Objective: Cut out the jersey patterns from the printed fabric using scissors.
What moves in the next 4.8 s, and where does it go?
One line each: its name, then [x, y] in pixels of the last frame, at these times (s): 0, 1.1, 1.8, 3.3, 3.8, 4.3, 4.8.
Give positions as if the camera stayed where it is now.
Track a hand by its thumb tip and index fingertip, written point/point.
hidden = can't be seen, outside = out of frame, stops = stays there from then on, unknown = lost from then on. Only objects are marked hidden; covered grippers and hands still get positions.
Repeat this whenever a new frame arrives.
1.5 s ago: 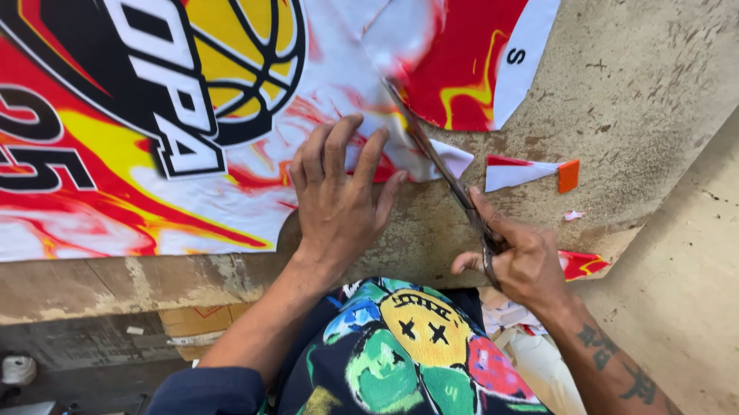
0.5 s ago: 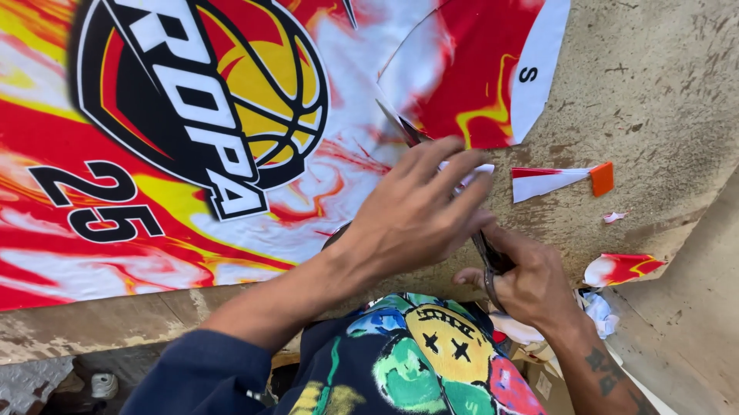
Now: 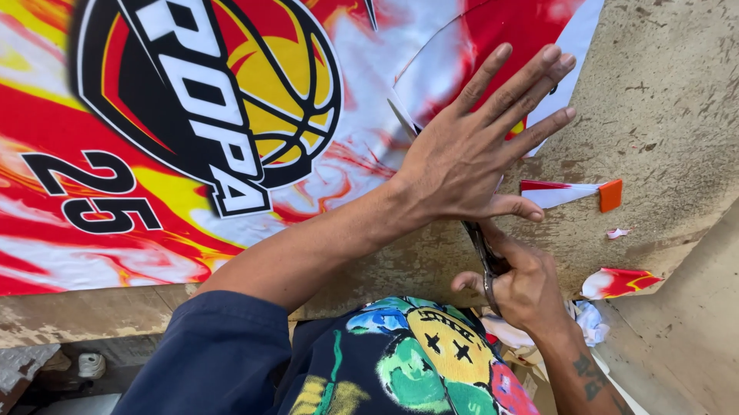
large metal scissors: [473, 233] [467, 221] [474, 211] [666, 240] [599, 246] [629, 244] [557, 237]
red printed TROPA jersey fabric: [185, 138] [185, 138] [185, 138] [170, 129] [230, 212] [328, 259] [341, 267]
neckline fabric cutout marked S: [479, 52] [479, 52] [479, 52] [479, 52] [479, 52] [405, 209] [406, 204]
left hand: [541, 225]/[580, 107] [557, 210]/[598, 77] [421, 230]/[430, 209] [276, 252]/[161, 185] [244, 330]/[159, 267] [436, 277]/[439, 268] [434, 276]/[439, 263]
right hand: [453, 280]/[468, 223] [453, 276]/[469, 211] [472, 281]/[487, 208] [622, 306]/[673, 248] [620, 331]/[622, 256] [688, 312]/[645, 244] [605, 295]/[572, 230]

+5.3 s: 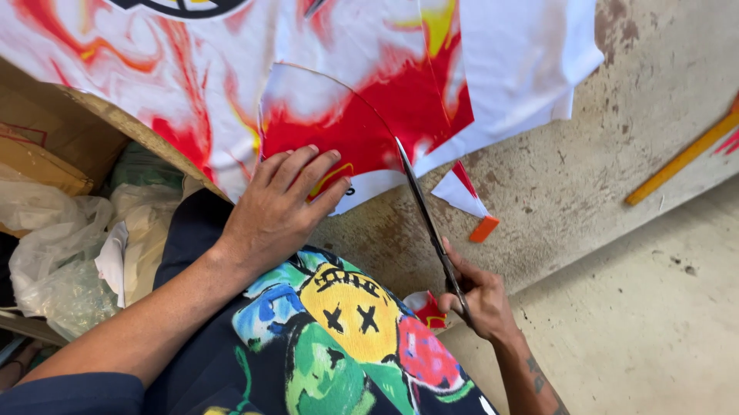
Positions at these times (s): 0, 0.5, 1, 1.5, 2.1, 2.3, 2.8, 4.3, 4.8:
large metal scissors: [436, 240] [455, 219] [473, 202] [484, 170] [503, 139] [514, 131] [533, 48] [401, 220] [408, 198]
red printed TROPA jersey fabric: [242, 69] [243, 57] [232, 35] [242, 22] [238, 5] [252, 1] outside outside outside
neckline fabric cutout marked S: [326, 129] [331, 125] [327, 127] [335, 126] [342, 123] [351, 122] [374, 109] [438, 190] [438, 190]
left hand: [327, 189]/[345, 178] [322, 191]/[346, 179] [327, 188]/[343, 175] [325, 187]/[345, 175] [329, 183]/[350, 171] [336, 181]/[356, 168] [369, 165]/[386, 152] [454, 75]/[467, 42] [446, 84]/[474, 40]
right hand: [442, 296]/[446, 241] [459, 281]/[466, 223] [486, 271]/[487, 208] [503, 234]/[494, 172] [529, 199]/[502, 130] [532, 190]/[505, 113] [608, 88]/[530, 35] [371, 269]/[404, 229] [377, 239]/[413, 200]

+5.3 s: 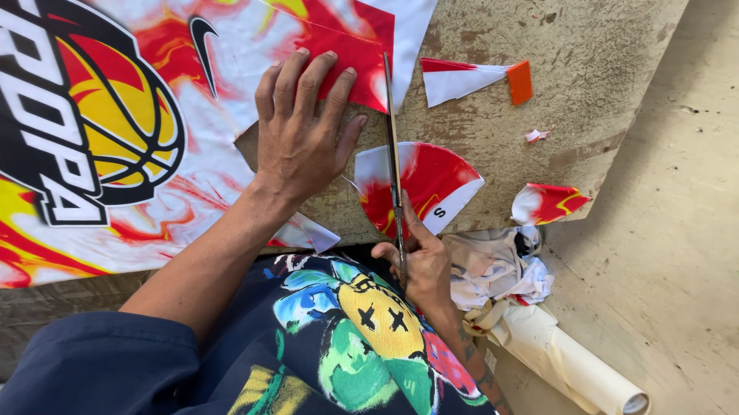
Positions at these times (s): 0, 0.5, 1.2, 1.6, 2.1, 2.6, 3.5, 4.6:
large metal scissors: [396, 190] [396, 169] [525, 93] [487, 68] [475, 71] [443, 73] [393, 67] [342, 89]
red printed TROPA jersey fabric: [104, 133] [103, 123] [157, 138] [170, 148] [156, 148] [75, 118] outside outside
left hand: [363, 108]/[349, 71] [367, 108]/[351, 68] [389, 122]/[368, 83] [387, 112]/[367, 81] [389, 114]/[370, 84] [384, 117]/[365, 85] [322, 118]/[310, 89] [249, 163]/[233, 93]
right hand: [373, 247]/[405, 195] [373, 222]/[406, 171] [576, 154]/[545, 91] [534, 131]/[499, 58] [521, 138]/[488, 64] [477, 138]/[453, 60] [420, 157]/[405, 59] [348, 178]/[357, 76]

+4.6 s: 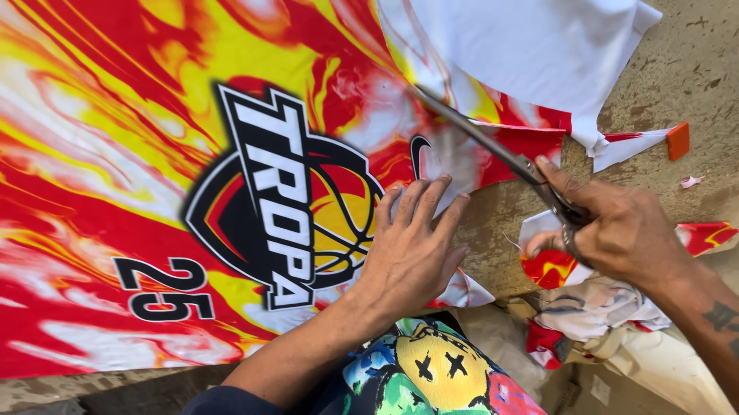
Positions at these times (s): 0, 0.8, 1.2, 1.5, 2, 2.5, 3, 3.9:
large metal scissors: [522, 169] [487, 193] [445, 173] [438, 178] [420, 156] [395, 138] [386, 127] [569, 208]
red printed TROPA jersey fabric: [196, 190] [162, 155] [155, 151] [149, 150] [131, 150] [128, 143] [120, 144] [171, 156]
left hand: [464, 249]/[462, 197] [372, 31]/outside [364, 25]/outside [360, 20]/outside [357, 13]/outside [357, 14]/outside [354, 13]/outside [383, 36]/outside
right hand: [535, 247]/[539, 159] [480, 272]/[500, 189] [429, 239]/[458, 165] [414, 246]/[449, 173] [387, 223]/[432, 153] [358, 206]/[404, 153] [363, 174]/[386, 141] [499, 278]/[566, 241]

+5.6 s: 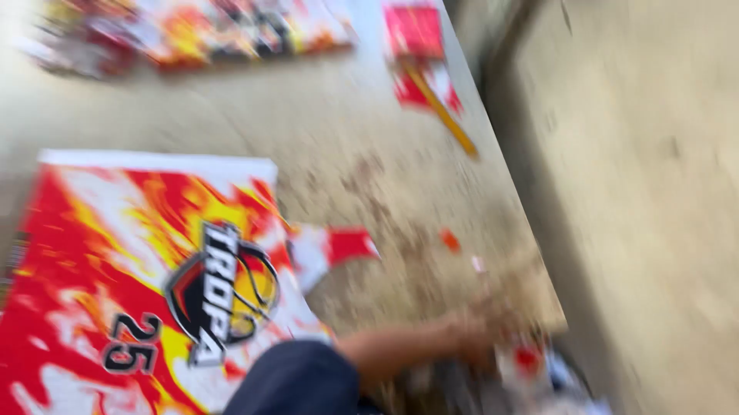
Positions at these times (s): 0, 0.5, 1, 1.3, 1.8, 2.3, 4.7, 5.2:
large metal scissors: hidden [423, 254] [371, 174] [356, 177] [340, 177] [346, 184] [238, 174] [204, 168]
red printed TROPA jersey fabric: [150, 288] [140, 288] [169, 279] [176, 269] [205, 285] [203, 283] [89, 246] [89, 246]
left hand: [495, 362]/[518, 330] [217, 234]/[211, 231] [190, 234]/[181, 236] [181, 251]/[174, 254] [190, 282]/[174, 267] [187, 277]/[173, 267] unknown

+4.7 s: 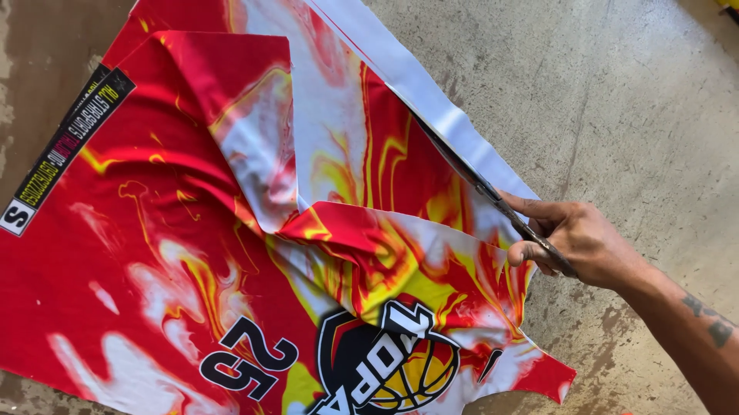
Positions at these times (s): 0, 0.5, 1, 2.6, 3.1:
large metal scissors: [491, 194] [465, 160] [434, 121] [420, 53] [617, 242]
red printed TROPA jersey fabric: [254, 236] [254, 236] [254, 236] [254, 236] [274, 238]
long white fabric strip: [433, 104] [433, 104] [433, 104] [426, 19] [639, 219]
right hand: [508, 256]/[496, 199] [477, 220]/[470, 158] [453, 184]/[446, 128] [416, 109]/[427, 45] [582, 287]/[623, 245]

